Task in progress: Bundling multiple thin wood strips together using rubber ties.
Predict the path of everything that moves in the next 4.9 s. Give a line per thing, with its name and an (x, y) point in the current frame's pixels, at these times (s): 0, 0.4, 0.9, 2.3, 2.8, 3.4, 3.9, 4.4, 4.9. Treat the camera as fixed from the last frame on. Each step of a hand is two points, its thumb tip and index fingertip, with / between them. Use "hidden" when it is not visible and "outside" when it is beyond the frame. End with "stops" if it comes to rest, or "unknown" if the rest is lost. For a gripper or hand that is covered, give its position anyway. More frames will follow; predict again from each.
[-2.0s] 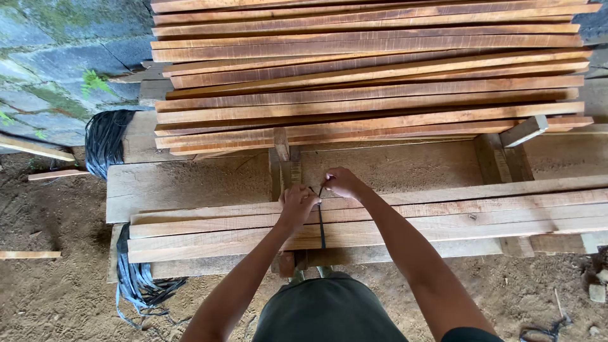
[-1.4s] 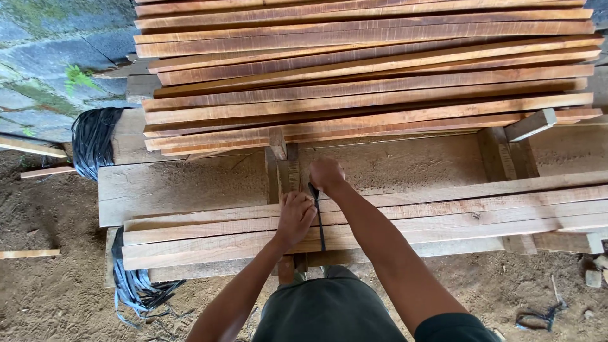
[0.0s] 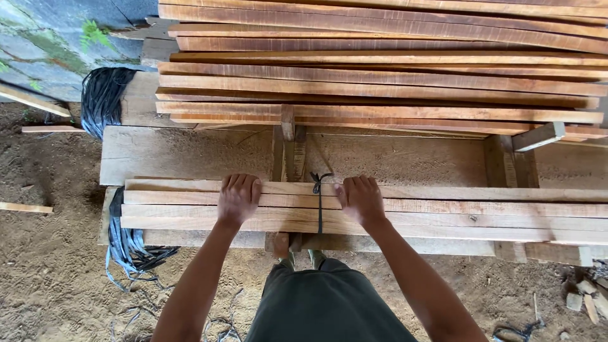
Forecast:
black rubber tie: hidden hidden hidden hidden hidden (117, 234) (108, 273) (236, 255) (313, 292)
left hand: (257, 181)/(256, 185) (257, 178)/(256, 183) (267, 192)/(267, 173) (134, 201)/(137, 201) (135, 212)/(134, 213) (102, 211)/(114, 207) (86, 238)/(97, 245) (242, 281)/(241, 278) (302, 295)/(309, 280)
right hand: (338, 187)/(348, 186) (336, 186)/(347, 187) (337, 185)/(346, 173) (271, 207)/(292, 197) (271, 204)/(291, 199) (264, 206)/(286, 202) (263, 208)/(280, 205) (238, 260)/(232, 254) (325, 308)/(317, 307)

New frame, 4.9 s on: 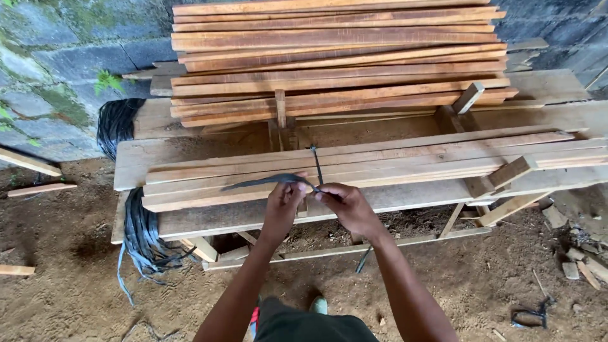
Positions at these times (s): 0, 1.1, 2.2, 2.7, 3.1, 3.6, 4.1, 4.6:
black rubber tie: (310, 186) (343, 136) (401, 142) (415, 136) (446, 127) (450, 123) (437, 142) (444, 138)
left hand: (301, 185)/(306, 177) (306, 124)/(306, 127) (403, 143)/(400, 144) (426, 137)/(424, 137) (403, 141)/(401, 143) (428, 186)/(425, 151) (422, 189)/(419, 155) (431, 184)/(421, 157)
right hand: (321, 200)/(315, 200) (382, 149)/(384, 148) (480, 144)/(483, 128) (438, 145)/(429, 138) (479, 130)/(477, 128) (453, 126)/(451, 124) (435, 138)/(437, 144) (443, 138)/(443, 142)

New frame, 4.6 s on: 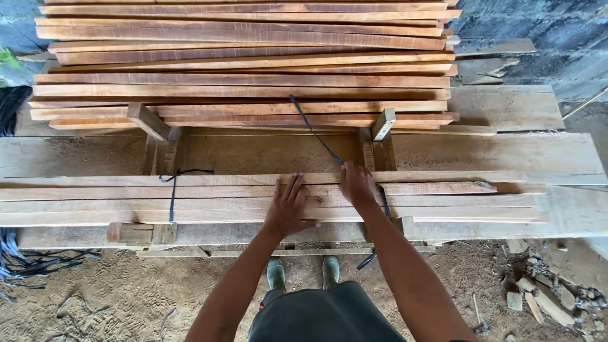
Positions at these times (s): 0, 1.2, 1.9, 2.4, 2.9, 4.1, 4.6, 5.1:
black rubber tie: (346, 167) (363, 163) (401, 163) (401, 162) (380, 170) (368, 215) (357, 191) (355, 175)
left hand: (314, 223)/(306, 190) (312, 192)/(307, 175) (347, 213)/(338, 212) (349, 214)/(343, 217) (341, 235)/(346, 227) (359, 238)/(364, 228) (356, 191)/(358, 183) (357, 149)/(350, 152)
right hand: (343, 167)/(345, 171) (355, 161)/(350, 158) (363, 159)/(359, 159) (366, 149)/(363, 150) (365, 152)/(372, 159) (375, 189)/(371, 190) (368, 165)/(360, 161) (363, 145)/(361, 144)

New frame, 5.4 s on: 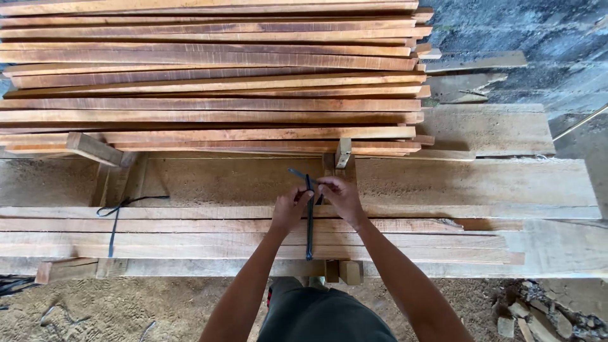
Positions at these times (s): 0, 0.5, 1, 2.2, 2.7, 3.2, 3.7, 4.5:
left hand: (310, 192)/(307, 191) (313, 195)/(305, 197) (316, 202)/(310, 202) (318, 200)/(310, 212) (311, 192)/(316, 193) (310, 192)/(312, 188) (310, 192)/(313, 191) (302, 199)/(300, 197)
right hand: (320, 188)/(318, 181) (314, 191)/(312, 197) (316, 185)/(316, 193) (320, 205)/(322, 203) (320, 203)/(317, 198) (319, 203)/(316, 199) (324, 190)/(325, 188) (323, 197)/(322, 198)

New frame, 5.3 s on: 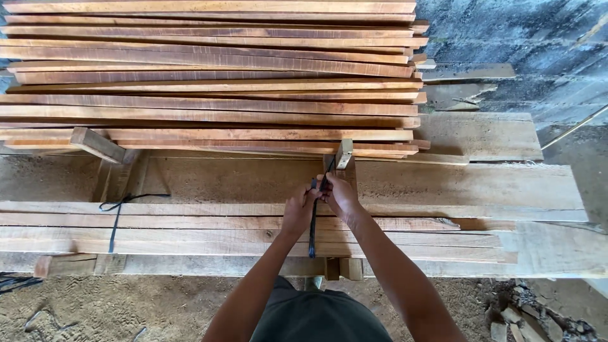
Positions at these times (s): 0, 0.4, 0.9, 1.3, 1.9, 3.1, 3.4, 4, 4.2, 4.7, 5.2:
black rubber tie: (314, 209) (309, 213) (316, 212) (317, 219) (316, 219) (316, 214) (317, 213) (316, 217) (316, 223) stops
left hand: (314, 187)/(319, 187) (300, 183)/(308, 185) (303, 180)/(311, 183) (308, 188)/(317, 196) (308, 212)/(316, 221) (306, 204)/(314, 213) (307, 205)/(315, 213) (308, 197)/(316, 207) (311, 211)/(317, 221) (314, 212)/(320, 219) (306, 203)/(312, 211)
right hand: (328, 172)/(318, 176) (329, 174)/(320, 176) (328, 167)/(320, 177) (316, 178)/(315, 188) (329, 164)/(332, 171) (308, 177)/(311, 180) (322, 168)/(314, 179) (315, 166)/(317, 175) (315, 170)/(318, 177) (298, 181)/(304, 191) (307, 173)/(310, 185)

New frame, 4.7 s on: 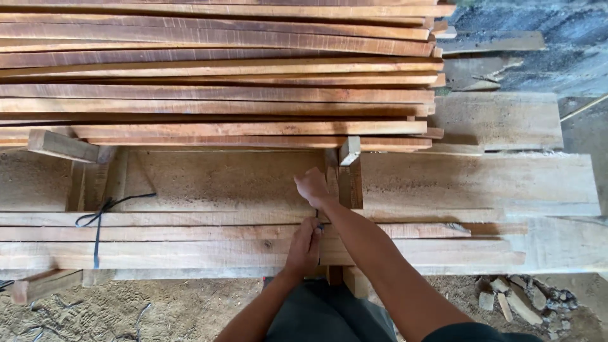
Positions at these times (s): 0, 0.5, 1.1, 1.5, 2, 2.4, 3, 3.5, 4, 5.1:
left hand: (317, 224)/(325, 232) (308, 212)/(315, 222) (317, 221)/(323, 230) (315, 216)/(321, 229) (308, 221)/(316, 233) (313, 221)/(320, 231) (309, 212)/(313, 224) (310, 217)/(315, 228) (310, 213)/(315, 224) (303, 180)/(311, 186)
right hand: (298, 175)/(304, 186) (308, 167)/(311, 180) (301, 171)/(306, 185) (304, 171)/(310, 185) (312, 168)/(316, 184) (300, 171)/(306, 184) (311, 167)/(312, 182) (303, 169)/(307, 182) (314, 164)/(318, 178) (321, 212)/(320, 211)

